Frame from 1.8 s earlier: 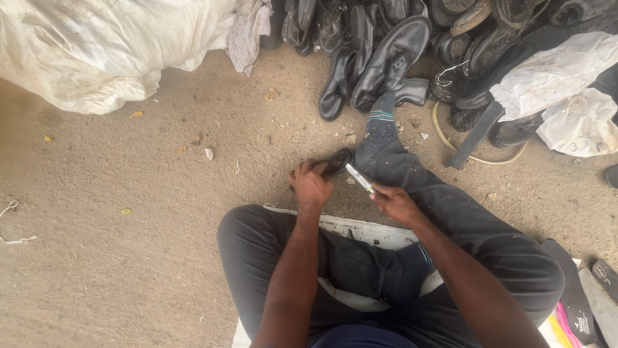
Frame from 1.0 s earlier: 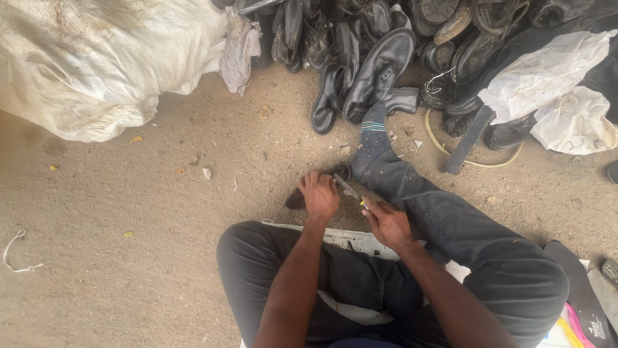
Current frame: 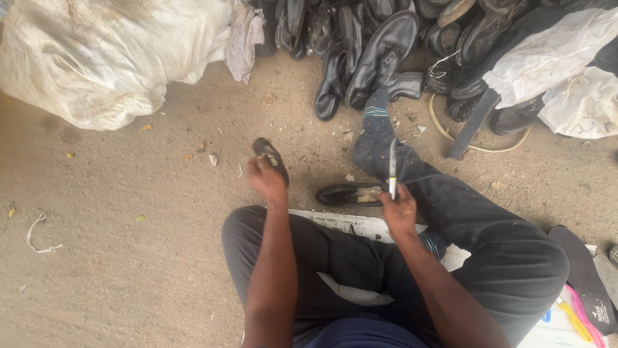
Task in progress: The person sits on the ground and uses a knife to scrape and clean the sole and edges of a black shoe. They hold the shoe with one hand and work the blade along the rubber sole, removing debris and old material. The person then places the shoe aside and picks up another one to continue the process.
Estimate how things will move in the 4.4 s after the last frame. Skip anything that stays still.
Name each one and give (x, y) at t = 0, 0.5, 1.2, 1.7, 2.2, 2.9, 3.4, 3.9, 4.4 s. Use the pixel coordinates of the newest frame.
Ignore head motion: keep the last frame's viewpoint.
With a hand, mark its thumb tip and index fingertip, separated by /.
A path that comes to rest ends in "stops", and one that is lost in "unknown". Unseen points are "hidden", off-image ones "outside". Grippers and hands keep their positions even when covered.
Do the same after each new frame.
knife with yellow handle: (393, 172) (409, 177) (385, 178) (585, 225) (438, 155) (391, 165) (371, 185) (361, 189) (351, 191)
worn black shoe: (351, 195) (362, 207) hidden hidden hidden hidden hidden hidden hidden
dark worn insole: (270, 159) (332, 183) (342, 186) hidden hidden hidden hidden hidden hidden
small black shoe with stitched sole: (330, 85) (330, 85) (330, 85) (331, 84) (313, 93) (330, 157) (338, 162) stops
left hand: (262, 163)/(264, 160) (338, 202)/(338, 207) (332, 194)/(328, 186) (324, 120)/(324, 100) (297, 93)/(294, 82) (320, 171)/(320, 165) (337, 175)/(333, 174) (336, 180)/(331, 181) (333, 179)/(324, 178)
right hand: (380, 192)/(385, 181) (405, 194)/(405, 189) (379, 199)/(388, 193) (595, 187)/(608, 190) (423, 177)/(435, 169) (399, 187)/(403, 175) (378, 201)/(378, 186) (366, 205)/(366, 187) (352, 199)/(351, 193)

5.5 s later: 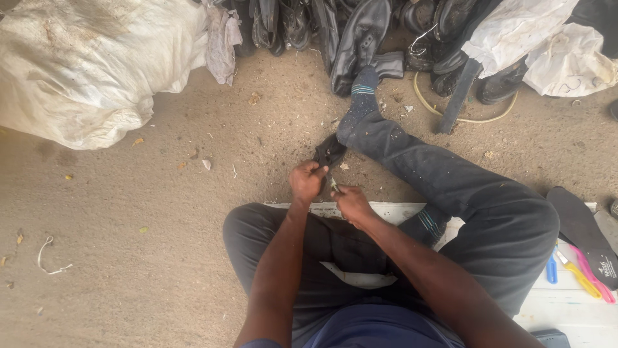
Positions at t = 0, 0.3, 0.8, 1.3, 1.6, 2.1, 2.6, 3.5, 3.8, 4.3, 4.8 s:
knife with yellow handle: (333, 183) (330, 194) (354, 202) (363, 208) (364, 214) (364, 220) (371, 200) (363, 206) (361, 197) (364, 177) (364, 185)
small black shoe with stitched sole: (327, 155) (327, 156) (339, 165) (348, 170) (351, 170) (353, 170) (354, 168) (354, 166) (355, 167) (344, 174) (343, 175)
left hand: (326, 169)/(320, 169) (327, 169)/(322, 169) (341, 167)/(339, 169) (346, 167)/(348, 167) (340, 167)/(345, 165) (345, 191)/(351, 188) (366, 190)/(363, 184) (364, 172)/(360, 169) (365, 175)/(361, 167) (357, 178)/(353, 176) (352, 170)/(349, 166)
right hand: (333, 194)/(330, 196) (331, 207)/(334, 199) (354, 214)/(357, 206) (363, 220)/(366, 212) (362, 230)/(363, 220) (358, 210)/(357, 218) (370, 206)/(372, 217) (359, 213)/(363, 219) (355, 196)/(353, 198) (363, 185)/(368, 184) (364, 195)/(372, 196)

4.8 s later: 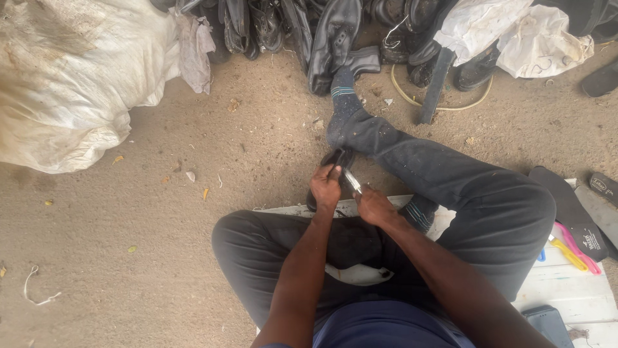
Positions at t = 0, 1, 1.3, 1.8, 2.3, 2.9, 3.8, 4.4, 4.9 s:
knife with yellow handle: (352, 182) (349, 210) (350, 206) (358, 193) (358, 172) (347, 159) (347, 163) stops
small black shoe with stitched sole: (330, 173) (335, 170) (330, 169) (334, 158) (328, 152) (325, 156) stops
left hand: (339, 167)/(336, 164) (334, 165)/(326, 157) (334, 197)/(326, 181) (339, 181)/(332, 171) (341, 170)/(332, 165) (338, 177)/(334, 172) (333, 176)/(330, 172) stops
right hand: (353, 191)/(361, 191) (354, 222)/(363, 224) (357, 217)/(365, 216) (366, 202)/(373, 203) (363, 181)/(366, 175) (354, 166)/(359, 162) (355, 172)/(361, 165) (357, 176)/(360, 176) (353, 177)/(364, 183)

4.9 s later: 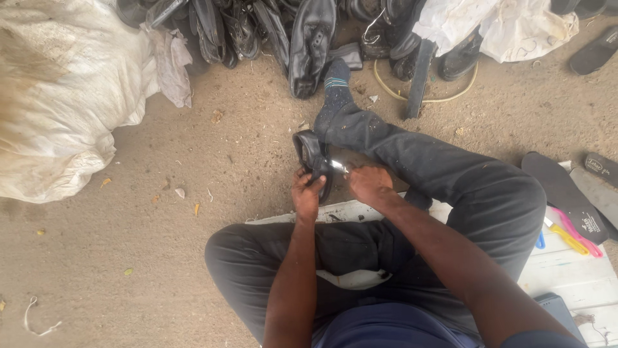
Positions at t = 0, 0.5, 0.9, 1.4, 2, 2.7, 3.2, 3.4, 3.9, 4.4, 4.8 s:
knife with yellow handle: (340, 167) (338, 166) (341, 172) (345, 186) (341, 196) (366, 206) (358, 211) (354, 175) (343, 173) (350, 186) (331, 171)
small black shoe with stitched sole: (312, 161) (313, 160) (314, 161) (315, 160) (315, 162) (331, 165) (329, 166) (323, 165) stops
crumpled pink paper: hidden hidden hidden hidden hidden (344, 171) (340, 175) (336, 178) (332, 175) (336, 191) (333, 185)
left hand: (325, 177)/(322, 173) (325, 179)/(322, 176) (325, 179)/(323, 176) (325, 179)/(322, 175) (326, 176)/(324, 172) (336, 175)/(337, 168) (321, 168)/(315, 168) (317, 175)/(304, 174) (324, 176)/(317, 177) (320, 176)/(313, 179) (319, 178)/(310, 178)
right hand: (346, 177)/(358, 182) (347, 177)/(353, 169) (354, 183)/(354, 170) (355, 195)/(360, 194) (348, 206)/(353, 202) (371, 224)/(379, 209) (366, 228)/(371, 214) (365, 195)/(364, 173) (348, 180)/(340, 163) (357, 192)/(347, 181) (341, 176)/(332, 163)

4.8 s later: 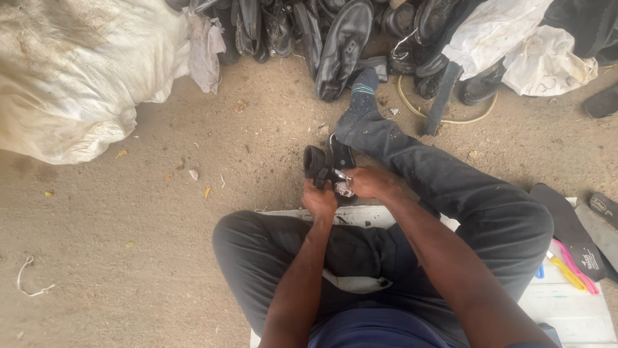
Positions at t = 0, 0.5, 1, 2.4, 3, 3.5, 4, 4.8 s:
knife with yellow handle: (342, 176) (334, 188) (355, 218) (348, 191) (355, 195) (357, 167) (354, 162) (345, 176)
small black shoe with stitched sole: (340, 165) (342, 167) (347, 164) (347, 164) (347, 164) (327, 167) (51, 1) hidden
black leather shoe upper: (316, 166) (313, 177) (340, 215) (268, 164) hidden hidden hidden hidden
large black lace-up shoe: (344, 49) (344, 49) (344, 49) (344, 49) (344, 49) (344, 49) (344, 49) (329, 71)
crumpled pink paper: (344, 189) (336, 195) (376, 186) stops
left hand: (328, 182)/(319, 180) (327, 191)/(318, 189) (350, 227)/(339, 226) (271, 184)/(260, 178) (395, 121)/(377, 105) (312, 176)/(311, 181) (24, 43)/outside (316, 125)/(310, 112)
right hand: (351, 182)/(344, 168) (350, 195)/(340, 186) (365, 219)/(362, 214) (359, 204)/(357, 190) (356, 197)/(354, 187) (365, 186)/(365, 171) (361, 184)/(362, 167) (352, 194)/(354, 180)

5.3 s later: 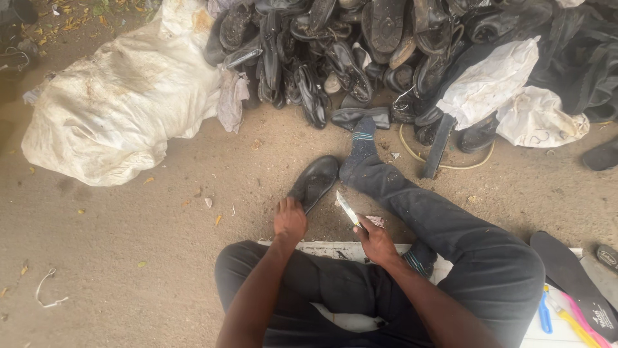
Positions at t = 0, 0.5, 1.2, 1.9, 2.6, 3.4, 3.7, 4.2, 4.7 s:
knife with yellow handle: (350, 212) (358, 212) (357, 219) (330, 206) (341, 223) (334, 217) (337, 225) (330, 243) (352, 260)
large black lace-up shoe: (312, 185) (318, 190) (320, 192) (321, 194) (322, 191) (323, 191) (323, 192) (325, 193) (337, 203)
left hand: (305, 214)/(296, 205) (318, 208)/(320, 203) (328, 212)/(329, 206) (323, 214)/(322, 210) (322, 209)/(322, 206) (324, 211)/(321, 204) (325, 209)/(321, 203) (327, 213)/(325, 208) (349, 221)/(345, 213)
right hand: (354, 228)/(357, 213) (365, 231)/(369, 213) (362, 233)/(365, 226) (343, 224)/(347, 216) (354, 246)/(357, 232) (342, 230)/(345, 223) (335, 230)/(340, 236) (330, 255)/(333, 262) (352, 271)/(353, 267)

